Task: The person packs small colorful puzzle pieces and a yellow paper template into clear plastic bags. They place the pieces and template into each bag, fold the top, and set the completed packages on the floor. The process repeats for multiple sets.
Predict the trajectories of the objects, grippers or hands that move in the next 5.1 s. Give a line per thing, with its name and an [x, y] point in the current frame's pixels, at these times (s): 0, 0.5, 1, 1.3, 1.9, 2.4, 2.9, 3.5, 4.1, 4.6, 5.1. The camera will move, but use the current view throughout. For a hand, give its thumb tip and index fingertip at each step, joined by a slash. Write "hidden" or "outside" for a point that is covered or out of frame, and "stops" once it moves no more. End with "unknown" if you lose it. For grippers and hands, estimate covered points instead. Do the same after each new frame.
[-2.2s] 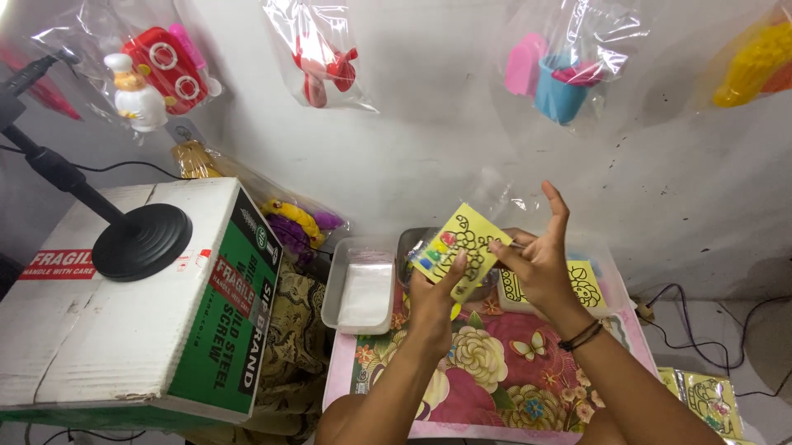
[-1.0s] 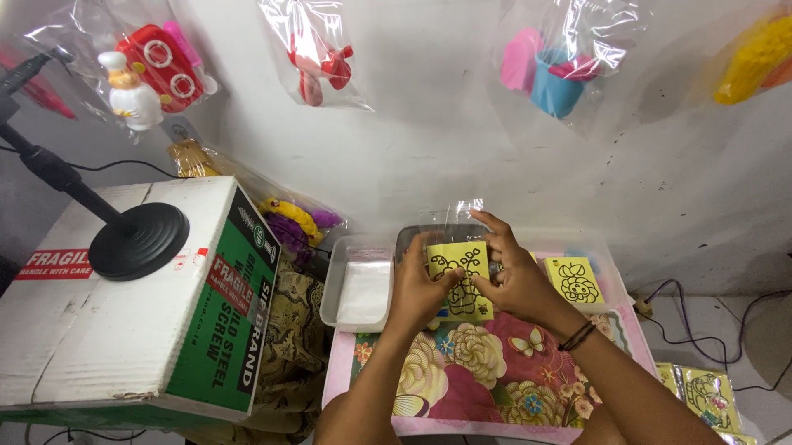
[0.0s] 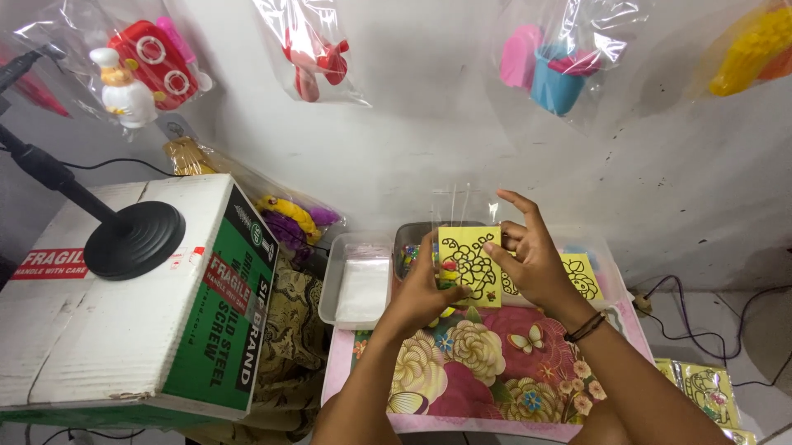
clear bag with yellow grape card and colorful pieces: [469, 263] [465, 258] [462, 255] [465, 254] [464, 252] [469, 258] [460, 263] [454, 265] [452, 269] [458, 280] [461, 286]
left hand: [468, 292]/[442, 230] [468, 296]/[440, 230] [466, 296]/[435, 226] [468, 297]/[437, 226] [473, 298]/[436, 225] [483, 297]/[440, 220] [424, 242]/[412, 212] [424, 242]/[429, 230] [424, 246]/[425, 249] [424, 247]/[429, 249] [430, 256]/[426, 265]
right hand: [489, 248]/[499, 189] [485, 262]/[495, 190] [483, 258]/[500, 186] [480, 254]/[500, 190] [478, 258]/[497, 191] [488, 246]/[507, 186] [485, 252]/[479, 212] [487, 243]/[481, 227] [485, 249]/[480, 241] [487, 245]/[484, 254] [483, 245]/[478, 256]

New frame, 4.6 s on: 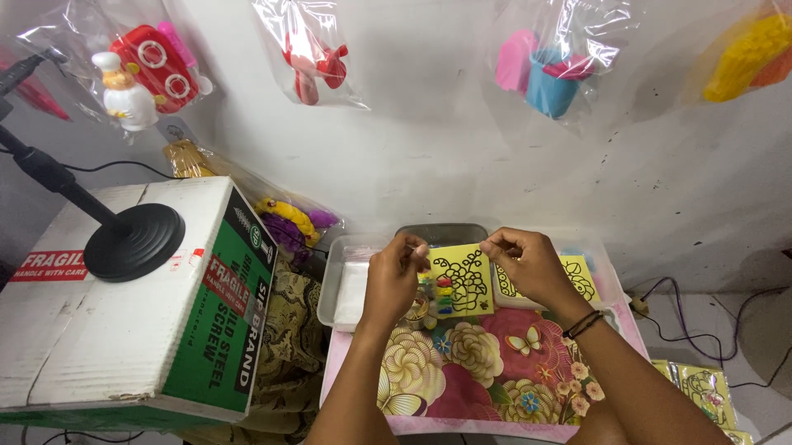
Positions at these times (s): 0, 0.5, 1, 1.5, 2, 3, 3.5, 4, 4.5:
clear bag with yellow grape card and colorful pieces: [457, 281] [460, 287] [458, 286] [456, 285] [458, 283] [468, 264] [558, 237] [763, 367] outside
left hand: [424, 248]/[428, 250] [430, 257]/[426, 266] [430, 255]/[426, 264] [425, 260]/[419, 266] [427, 259]/[421, 264] [436, 263]/[435, 276] [448, 298]/[452, 293] [451, 312]/[449, 303] [450, 321]/[443, 311]
right hand: [485, 246]/[483, 256] [481, 246]/[477, 258] [476, 262]/[480, 264] [477, 270]/[475, 229] [484, 268]/[479, 225] [484, 255]/[483, 233] [581, 229]/[584, 207] outside outside

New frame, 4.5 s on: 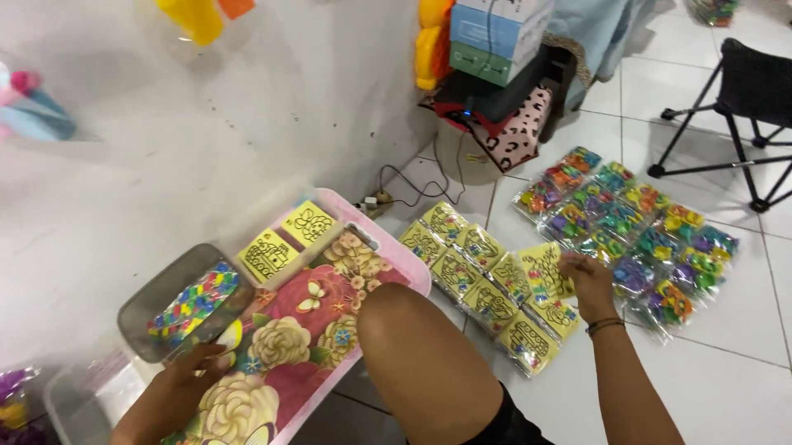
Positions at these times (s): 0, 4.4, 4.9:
clear bag with yellow grape card and colorful pieces: [546, 272] [523, 270] [523, 270]
right hand: [562, 265]/[562, 255] [423, 250]/[413, 236] [423, 247]/[414, 235]

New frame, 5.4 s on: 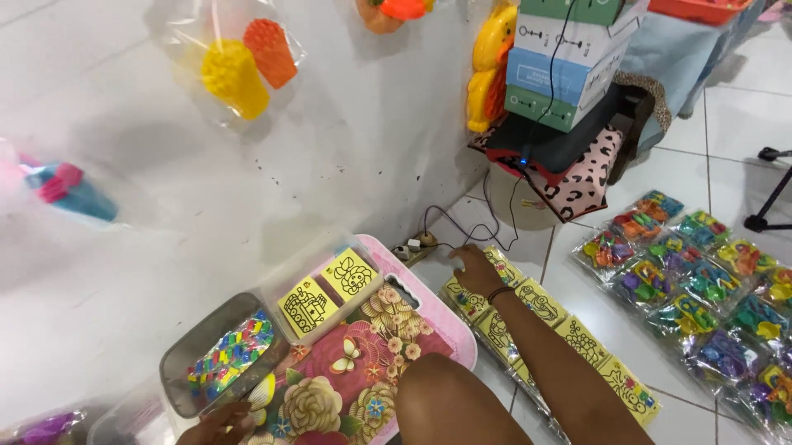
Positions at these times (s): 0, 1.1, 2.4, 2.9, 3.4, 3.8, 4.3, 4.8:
clear plastic bag: hidden outside outside [149, 408] [175, 406] [179, 413] [178, 429] [178, 443]
left hand: [247, 428]/[247, 413] outside/[201, 444] outside outside/[151, 427] [163, 435]/[119, 396] [174, 438]/[174, 436] outside outside
right hand: [459, 273]/[450, 258] outside outside [160, 419]/[170, 369] [203, 362]/[203, 364] [175, 396]/[181, 393] [173, 373]/[181, 381] [154, 426]/[167, 437]

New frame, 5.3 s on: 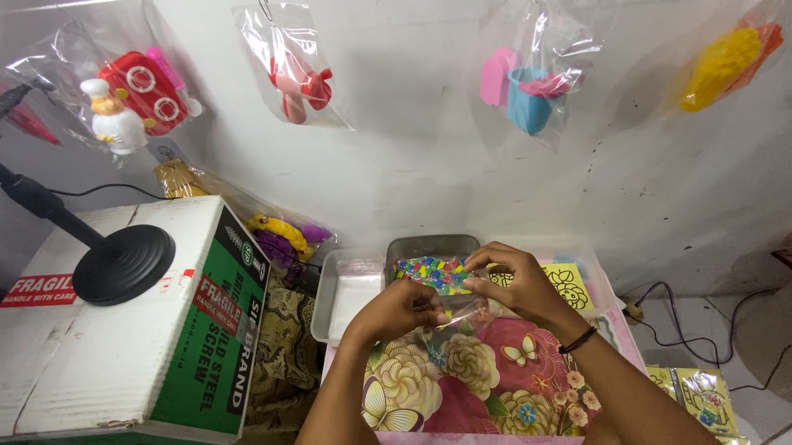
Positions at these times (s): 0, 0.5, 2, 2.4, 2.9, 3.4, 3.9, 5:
clear plastic bag: [453, 304] [450, 303] [447, 284] [450, 284] [447, 283] [447, 281] [445, 283] [433, 307]
yellow card with tank drawing: [506, 286] [506, 286] [506, 286] [506, 286] [506, 276] [511, 274] [521, 253] [498, 275]
left hand: [442, 323]/[437, 323] [442, 318]/[440, 317] [427, 304]/[423, 299] stops
right hand: [469, 284]/[468, 274] [473, 262]/[479, 282] [533, 262]/[530, 260] [517, 290]/[528, 285] [518, 284]/[531, 287] [528, 283]/[534, 283] [539, 248]/[531, 236] [515, 255]/[508, 251]

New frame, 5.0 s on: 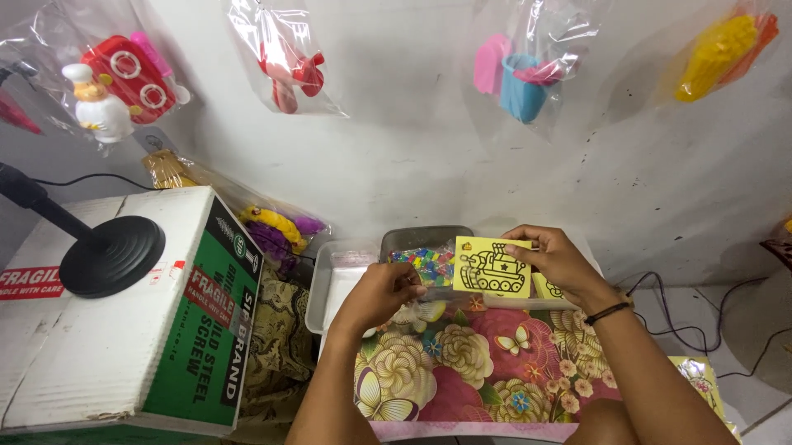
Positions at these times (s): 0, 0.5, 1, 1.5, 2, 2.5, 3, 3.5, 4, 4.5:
clear plastic bag: [427, 300] [423, 310] [423, 311] [427, 311] [430, 314] [432, 311] [443, 304] [459, 269] [460, 267] [467, 270]
yellow card with tank drawing: [493, 267] [487, 275] [488, 277] [484, 284] [469, 292] [466, 289] [466, 300] [477, 269] [468, 268] [453, 271]
left hand: [418, 294]/[415, 291] [421, 292]/[416, 288] [419, 293]/[415, 294] [428, 299]/[423, 297] [430, 298]/[428, 296] [422, 293]/[424, 293] [432, 304]/[434, 299] [426, 279]/[424, 262] [424, 280]/[418, 249] [430, 285]/[430, 268]
right hand: [510, 248]/[503, 244] [502, 255]/[493, 252] [505, 258]/[495, 255] [496, 263]/[485, 256] [475, 272]/[468, 260] [491, 272]/[483, 263] [478, 308]/[485, 302] [481, 277]/[490, 269] [487, 273]/[489, 278] [467, 277]/[487, 285]

